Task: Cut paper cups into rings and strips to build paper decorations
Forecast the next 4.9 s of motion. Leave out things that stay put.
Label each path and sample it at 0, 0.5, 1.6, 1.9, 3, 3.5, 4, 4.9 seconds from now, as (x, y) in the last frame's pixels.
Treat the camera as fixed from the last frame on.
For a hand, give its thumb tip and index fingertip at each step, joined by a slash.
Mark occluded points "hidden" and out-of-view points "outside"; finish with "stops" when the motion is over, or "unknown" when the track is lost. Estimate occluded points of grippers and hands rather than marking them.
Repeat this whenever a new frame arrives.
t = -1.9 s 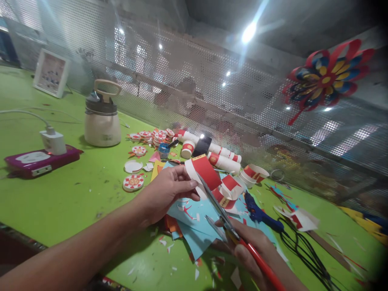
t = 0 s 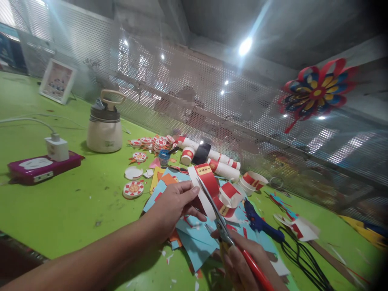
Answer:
red-handled scissors: (225, 232) hidden (225, 237) (224, 239) (232, 248) (234, 253) (234, 250) (218, 232)
white paper strip: (201, 191) (202, 193) (200, 196) (200, 197) (207, 207) (208, 208) (207, 208) (194, 189)
red printed paper cup piece: (207, 179) (207, 180) (202, 176) (201, 176) (207, 183) (205, 182) (206, 183) (222, 206)
left hand: (205, 188)/(208, 196) (206, 188)/(208, 202) (200, 182)/(192, 190) (199, 183)/(192, 192) (199, 184)/(200, 193) (200, 186)/(200, 195) (200, 189)/(200, 199) (186, 177)/(186, 180)

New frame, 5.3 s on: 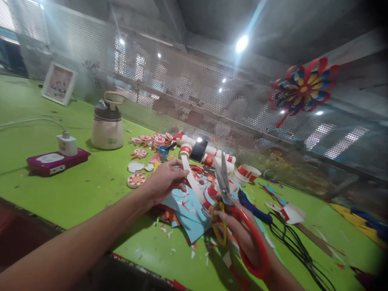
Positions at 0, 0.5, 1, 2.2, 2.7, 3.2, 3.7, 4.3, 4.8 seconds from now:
red-handled scissors: (226, 199) (216, 192) (211, 192) (205, 202) stops
white paper strip: (193, 181) (200, 190) (195, 174) (184, 159) (184, 161) stops
left hand: (193, 173)/(188, 169) (202, 187)/(199, 185) (199, 179)/(196, 182) (189, 165)/(182, 168) (190, 166)/(183, 170) (191, 166)/(184, 171) stops
right hand: (219, 210)/(215, 212) (205, 204)/(205, 194) (202, 200)/(201, 200) (206, 209)/(195, 209) (202, 209)/(193, 210) (203, 207)/(193, 210) (203, 210)/(193, 210) (204, 212)/(194, 210) (205, 211)/(195, 214)

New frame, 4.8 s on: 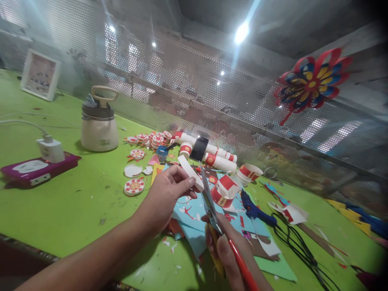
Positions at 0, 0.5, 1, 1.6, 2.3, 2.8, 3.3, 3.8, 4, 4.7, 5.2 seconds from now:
right hand: (218, 233)/(203, 229) (218, 233)/(204, 230) (217, 236)/(204, 232) (219, 234)/(203, 231) (219, 234)/(201, 220) (218, 236)/(201, 219) (219, 233)/(201, 219) (219, 233)/(203, 225) (218, 233)/(205, 232) (219, 234)/(200, 223) (220, 236)/(201, 229)

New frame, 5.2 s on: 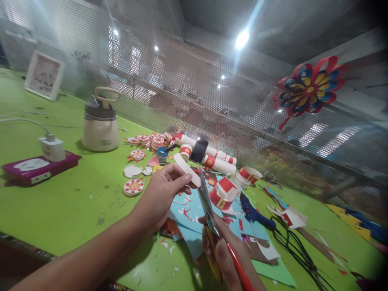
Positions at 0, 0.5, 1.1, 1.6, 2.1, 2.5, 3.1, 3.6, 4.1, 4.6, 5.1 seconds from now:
red-handled scissors: (212, 223) (212, 224) (213, 223) (213, 223) (213, 225) (219, 229) (220, 225) (215, 228) (213, 227) (213, 225) (212, 224)
left hand: (194, 175)/(189, 180) (198, 179)/(192, 183) (204, 183)/(193, 187) (205, 183)/(194, 187) (196, 180)/(188, 181) (193, 179)/(193, 172) (195, 173)/(191, 172) (199, 180)/(192, 176) (198, 182)/(191, 181) (198, 181)/(194, 181) (197, 178)/(192, 183)
right hand: (218, 237)/(200, 230) (218, 237)/(198, 227) (217, 233)/(200, 229) (218, 234)/(200, 228) (227, 241)/(198, 229) (226, 247)/(199, 232) (227, 243)/(202, 229) (219, 242)/(199, 234) (214, 242)/(200, 233) (215, 243)/(201, 234) (215, 240)/(199, 232)

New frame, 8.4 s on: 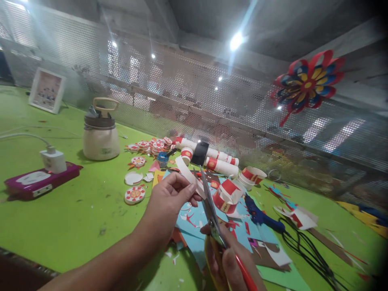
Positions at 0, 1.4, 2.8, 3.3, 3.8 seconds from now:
left hand: (200, 186)/(193, 190) (198, 185)/(193, 189) (195, 188)/(190, 169) (193, 188)/(193, 166) (188, 181)/(193, 168)

